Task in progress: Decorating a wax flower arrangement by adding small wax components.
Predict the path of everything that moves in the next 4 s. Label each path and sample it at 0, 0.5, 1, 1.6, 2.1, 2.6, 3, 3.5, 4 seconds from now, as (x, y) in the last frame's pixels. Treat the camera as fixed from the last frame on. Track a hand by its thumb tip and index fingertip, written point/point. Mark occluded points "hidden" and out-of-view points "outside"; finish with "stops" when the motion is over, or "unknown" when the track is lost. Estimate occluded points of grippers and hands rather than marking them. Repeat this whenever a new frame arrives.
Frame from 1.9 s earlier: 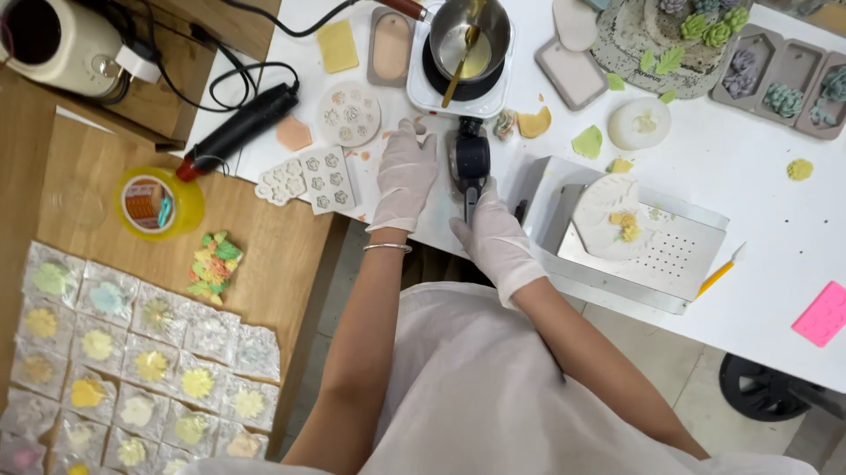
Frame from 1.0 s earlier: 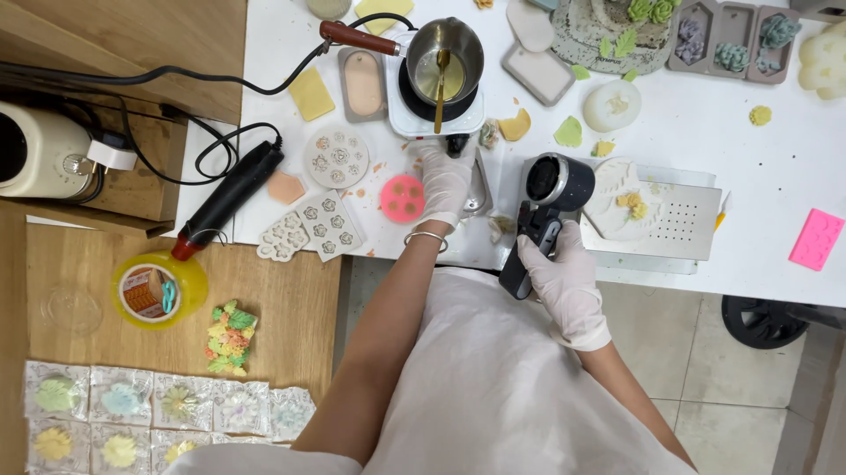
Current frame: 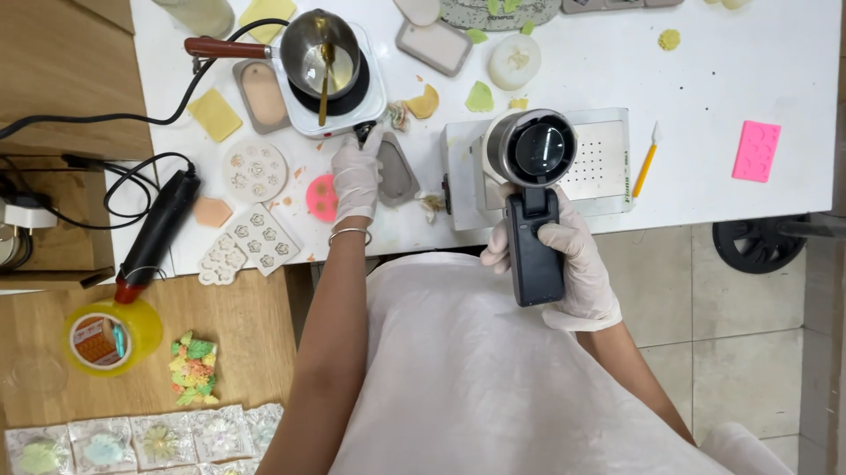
black handheld fan: (534, 198) (605, 191) (680, 186) (783, 171) (840, 144) (719, 90) (693, 54) stops
black hot plate knob: (366, 132) (394, 117) stops
left hand: (381, 128)/(374, 143) (417, 202)/(416, 211) (515, 202)/(508, 190) (623, 201)/(615, 188) (653, 195)/(638, 184) (615, 181)/(595, 175) (628, 173)/(604, 163) (687, 256)/(655, 235) (381, 309)/(375, 313)
right hand: (543, 222)/(510, 186) (592, 217)/(581, 174) (669, 215)/(650, 170) (778, 201)/(737, 161) (828, 163)/(798, 129) (715, 96)/(712, 92) (671, 67)/(688, 66) (665, 107)/(659, 97) (382, 304)/(364, 265)

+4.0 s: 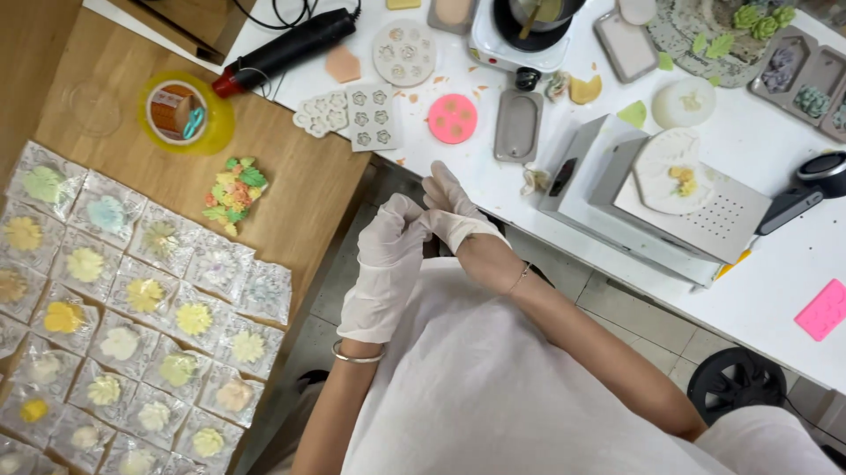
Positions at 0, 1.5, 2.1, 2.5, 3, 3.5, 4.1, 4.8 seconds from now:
round pink silicone mold: (452, 119) (452, 119) (464, 96) (497, 110) (547, 131) (554, 109) (479, 116) (463, 111)
small peach wax flower: hidden hidden hidden (529, 108) (602, 125) (679, 143) stops
left hand: (429, 221)/(422, 220) (441, 143)/(443, 137) (417, 92)/(415, 97) (549, 90)/(554, 74) (704, 154)/(713, 124) (514, 112)/(515, 115) (455, 119)/(460, 119) (457, 122)/(457, 118)
right hand: (435, 215)/(435, 175) (500, 135)/(507, 125) (450, 129)/(483, 66) (488, 133)/(514, 103) (518, 156)/(579, 110) (529, 145)/(597, 77) (467, 142)/(497, 95) (461, 132)/(476, 119)

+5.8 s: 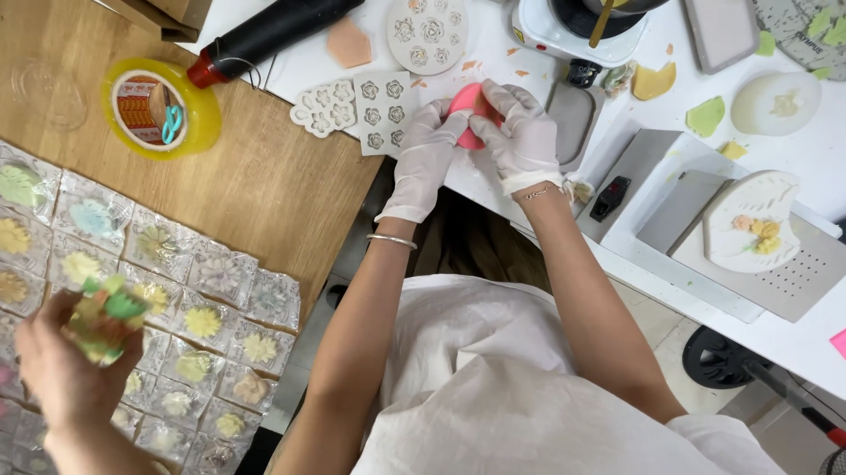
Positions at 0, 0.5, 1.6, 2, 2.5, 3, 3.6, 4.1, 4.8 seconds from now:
round pink silicone mold: (469, 115) (458, 134) (450, 114) (452, 137) (436, 153) (421, 134) (425, 131) (419, 110) (450, 71)
small orange wax flower: hidden (473, 120) (507, 96) (479, 102) stops
small orange wax flower: hidden hidden hidden hidden (464, 144) (490, 103) stops
small orange wax flower: hidden hidden hidden hidden (442, 173) (434, 145) (441, 148) (453, 126) (496, 117)
left hand: (465, 111)/(458, 106) (457, 125)/(458, 118) (429, 101)/(423, 98) (446, 125)/(446, 121) (440, 142)/(433, 135) (420, 129)/(409, 119) (431, 139)/(419, 120) (425, 117)/(411, 96) (503, 307)/(501, 275)
right hand: (480, 120)/(491, 84) (472, 127)/(480, 105) (514, 91)/(509, 82) (473, 146)/(490, 116) (456, 153)/(464, 139) (501, 129)/(507, 107) (432, 160)/(452, 140) (464, 133)/(457, 118) (519, 226)/(505, 214)

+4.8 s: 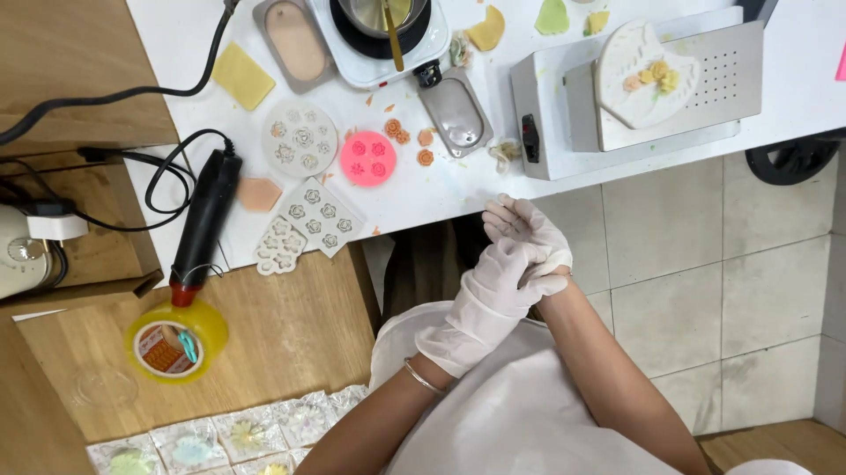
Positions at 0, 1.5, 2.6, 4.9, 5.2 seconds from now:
yellow craft knife: hidden (741, 60) (741, 60) (741, 60) (725, 87)
left hand: (551, 279)/(530, 255) (606, 182)/(608, 181) (432, 168)/(454, 145) unknown
right hand: (519, 201)/(501, 201) (693, 218)/(645, 180) (490, 175)/(476, 174) outside (719, 80)/(733, 84)

